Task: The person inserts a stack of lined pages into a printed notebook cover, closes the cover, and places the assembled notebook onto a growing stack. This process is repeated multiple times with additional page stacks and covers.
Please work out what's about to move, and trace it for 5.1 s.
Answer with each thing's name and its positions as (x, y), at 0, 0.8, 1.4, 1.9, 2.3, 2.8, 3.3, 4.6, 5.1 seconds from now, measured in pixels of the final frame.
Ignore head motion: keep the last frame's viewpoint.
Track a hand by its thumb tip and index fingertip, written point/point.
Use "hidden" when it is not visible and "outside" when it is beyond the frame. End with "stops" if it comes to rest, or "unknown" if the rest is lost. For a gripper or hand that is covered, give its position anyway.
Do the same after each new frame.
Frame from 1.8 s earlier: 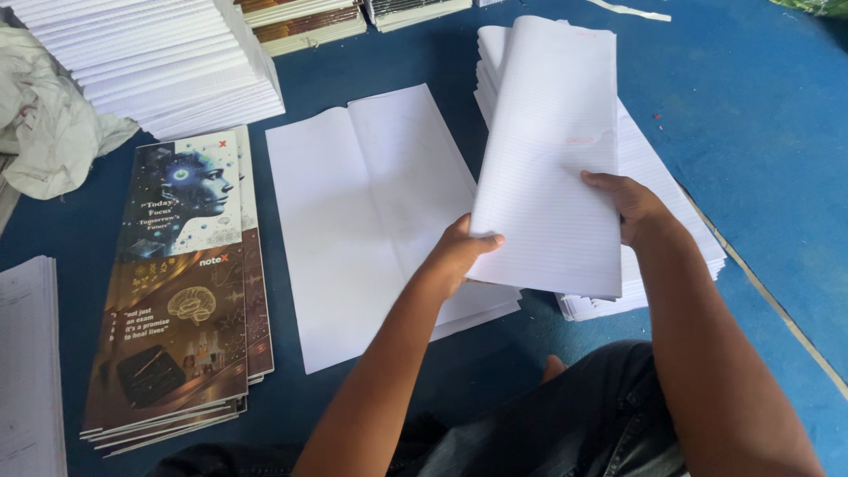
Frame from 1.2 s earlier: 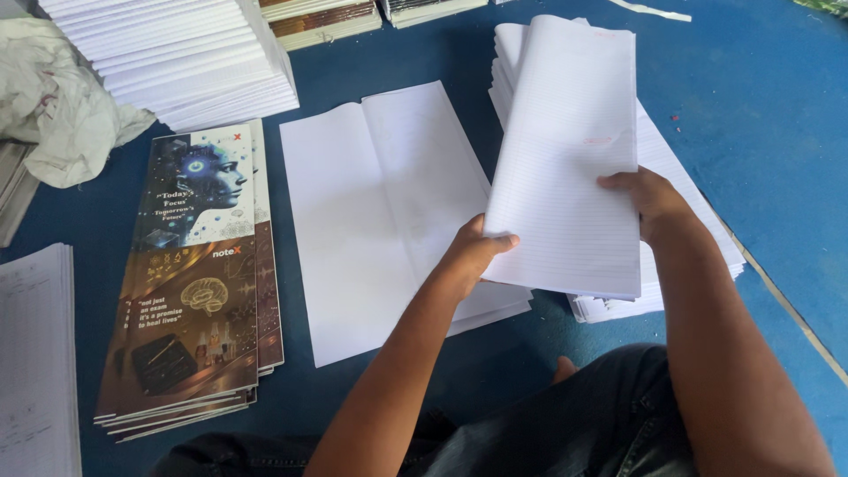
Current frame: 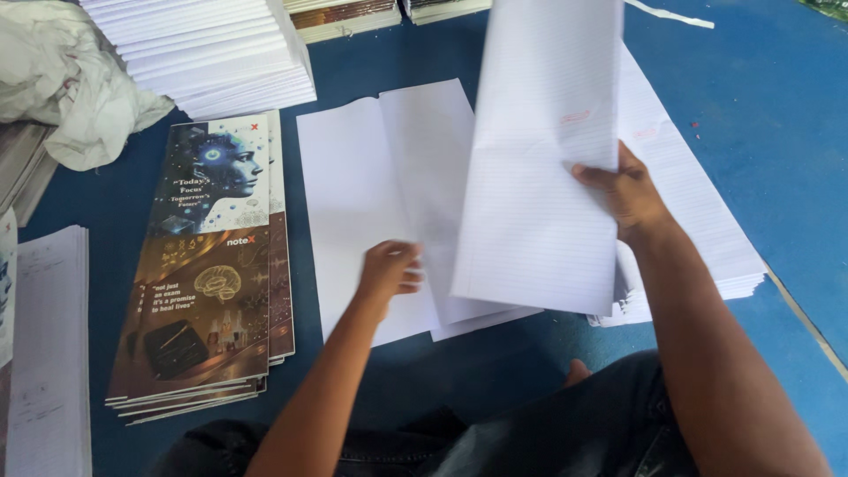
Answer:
folded bundle of lined pages: (543, 152) (487, 193) (486, 194) (480, 198) (481, 198) (482, 199) (483, 201) (481, 195) (462, 201)
white index sheet: (400, 209) (391, 219) (392, 219) (389, 218) (388, 218) (387, 218) (381, 219) (407, 219) (377, 227)
left hand: (418, 247)/(417, 252) (352, 297)/(321, 288) (339, 294)/(326, 295) (320, 282)/(322, 283) (329, 284)/(323, 291) (333, 275)/(325, 274) (322, 267)/(330, 286) (434, 220)/(433, 224) (437, 281)/(400, 259)
right hand: (566, 174)/(585, 136) (508, 208)/(514, 180) (508, 208)/(514, 183) (504, 215)/(514, 186) (504, 215)/(512, 187) (503, 215)/(510, 190) (503, 214)/(511, 189) (484, 213)/(489, 186) (476, 221)/(481, 194)

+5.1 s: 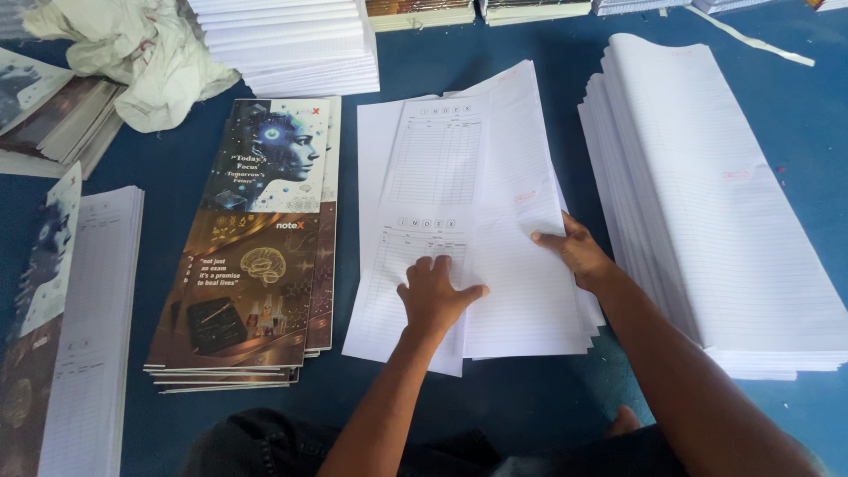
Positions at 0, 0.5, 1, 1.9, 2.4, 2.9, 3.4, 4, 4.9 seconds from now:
white index sheet: (431, 232) (441, 228) (491, 227) (477, 231) (475, 221) (473, 216) stops
left hand: (484, 295)/(447, 267) (479, 262)/(471, 262) (543, 258)/(536, 260) (407, 232)/(416, 222) (409, 221)/(419, 208) (406, 217)/(417, 203) stops
right hand: (533, 239)/(539, 210) (528, 238)/(535, 210) (534, 244)/(534, 210) (515, 230)/(522, 208) (511, 234)/(514, 203) stops

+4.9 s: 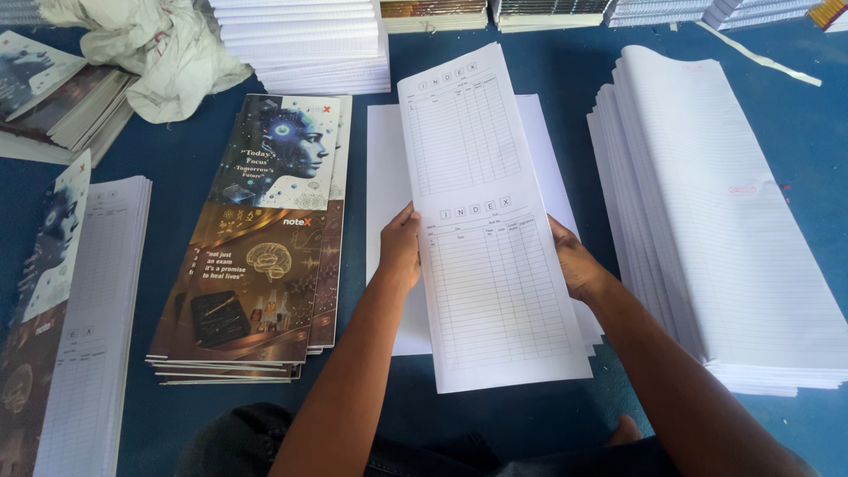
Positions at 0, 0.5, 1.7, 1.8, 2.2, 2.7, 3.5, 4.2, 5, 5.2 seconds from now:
white index sheet: (482, 219) (485, 215) (506, 224) (508, 224) (503, 242) (512, 225) (511, 236) stops
printed noteX notebook cover: (260, 217) (260, 217) (260, 217) (260, 217) (260, 217) (260, 217) (260, 217) (259, 219) (300, 224) (302, 222)
left hand: (417, 214)/(425, 202) (438, 206)/(444, 210) (464, 208)/(463, 209) (469, 211)/(466, 211) (468, 229)/(462, 234) (469, 278)/(474, 277) (473, 288)/(474, 283) (328, 258)/(311, 248) (359, 285)/(331, 263) (356, 276)/(348, 243)
right hand: (518, 243)/(521, 213) (519, 235)/(520, 219) (591, 199)/(553, 231) (578, 206)/(550, 232) (528, 250)/(533, 244) (541, 241)/(544, 226) (535, 262)/(541, 247) (534, 271)/(538, 258) stops

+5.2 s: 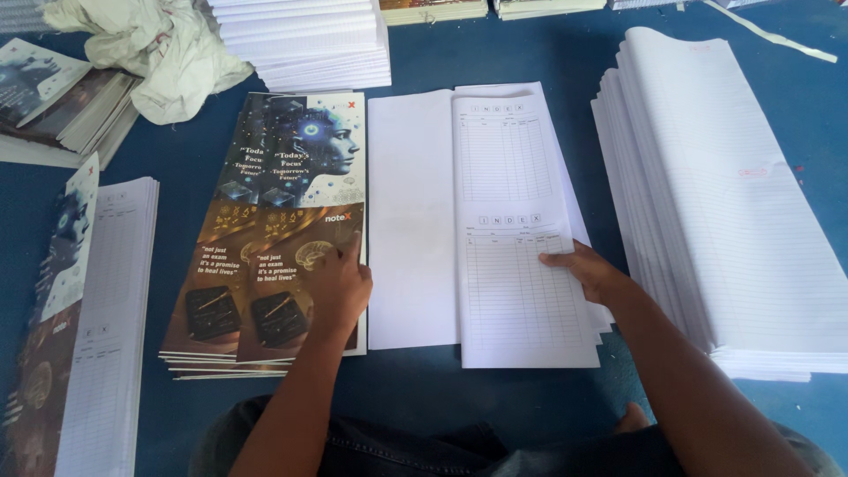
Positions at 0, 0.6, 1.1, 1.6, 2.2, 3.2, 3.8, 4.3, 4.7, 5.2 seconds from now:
white index sheet: (514, 228) (514, 230) (516, 228) (545, 211) (532, 212) (549, 222) hidden hidden hidden hidden
printed noteX notebook cover: (307, 217) (302, 217) (330, 215) (398, 210) (439, 215) (486, 222) stops
left hand: (362, 269)/(353, 236) (356, 276)/(351, 236) (386, 268)/(368, 217) (447, 264)/(438, 215) (491, 262)/(487, 219) (551, 284)/(544, 252) (430, 266)/(423, 250) (429, 264)/(423, 243) stops
right hand: (536, 259)/(540, 246) (536, 259)/(540, 247) (540, 257)/(550, 243) (572, 232)/(574, 215) (553, 236)/(556, 218) (534, 253)/(527, 234) (538, 251)/(530, 232) (529, 253)/(522, 233) stops

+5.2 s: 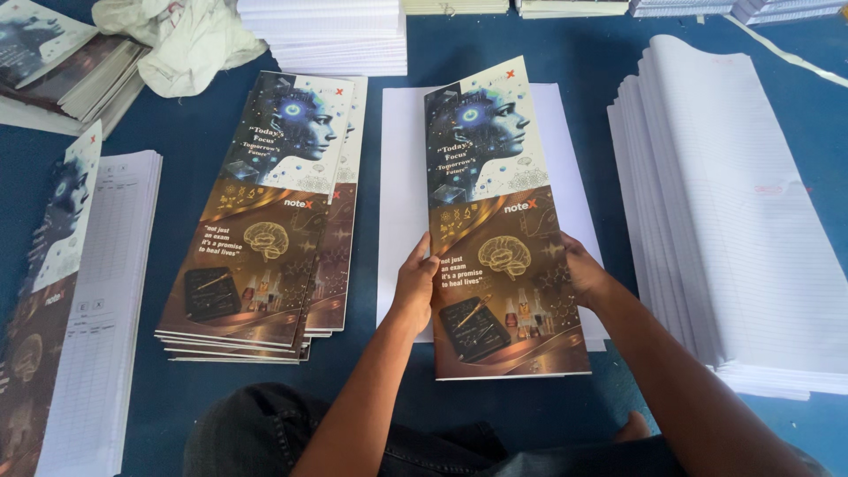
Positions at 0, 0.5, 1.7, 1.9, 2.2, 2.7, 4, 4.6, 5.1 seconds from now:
printed noteX notebook cover: (497, 217) (499, 212) (495, 220) (496, 218) (496, 221) (492, 227) (242, 181) outside outside
left hand: (434, 257)/(430, 235) (440, 251)/(434, 228) (457, 266)/(430, 230) (457, 265)/(429, 230) (456, 266)/(428, 233) (451, 251)/(456, 251) (180, 218)/(193, 216) outside outside
right hand: (537, 248)/(530, 235) (539, 244)/(532, 237) (538, 247)/(528, 249) (544, 247)/(537, 237) (564, 224)/(538, 242) (532, 257)/(534, 258) (311, 218)/(307, 211) (66, 269)/(67, 249) (28, 332)/(24, 311)

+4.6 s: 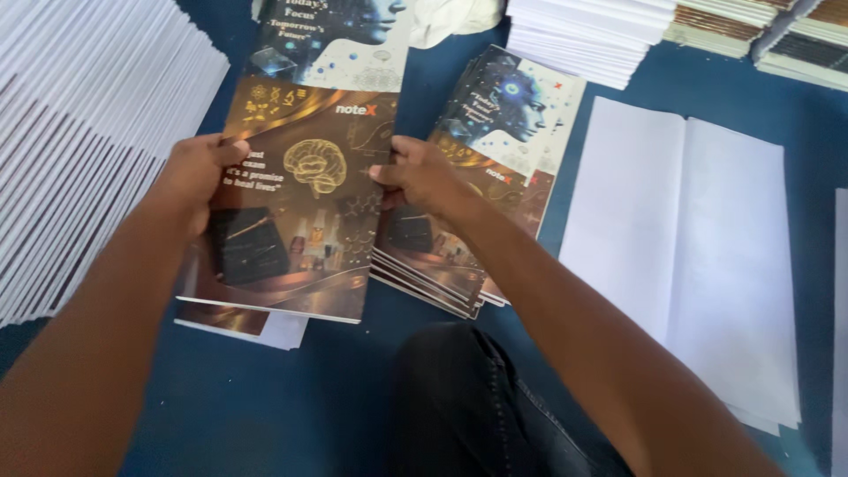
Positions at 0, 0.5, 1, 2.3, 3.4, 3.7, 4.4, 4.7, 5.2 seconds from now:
printed noteX notebook cover: (311, 126) (253, 169) (280, 193) (284, 194) (278, 181) stops
left hand: (246, 144)/(256, 147) (188, 181)/(196, 181) (219, 203)/(223, 206) (227, 208)/(220, 203) (291, 151)/(287, 152) (412, 160)/(407, 159) (589, 240)/(587, 235) (590, 273)/(584, 266) (553, 282)/(533, 269)
right hand: (373, 170)/(368, 153) (300, 208)/(294, 189) (311, 232)/(307, 218) (313, 235)/(327, 234) (420, 188)/(429, 190) (513, 207)/(524, 212) (650, 286)/(661, 295) (675, 325)/(684, 332) (658, 346)/(663, 343)

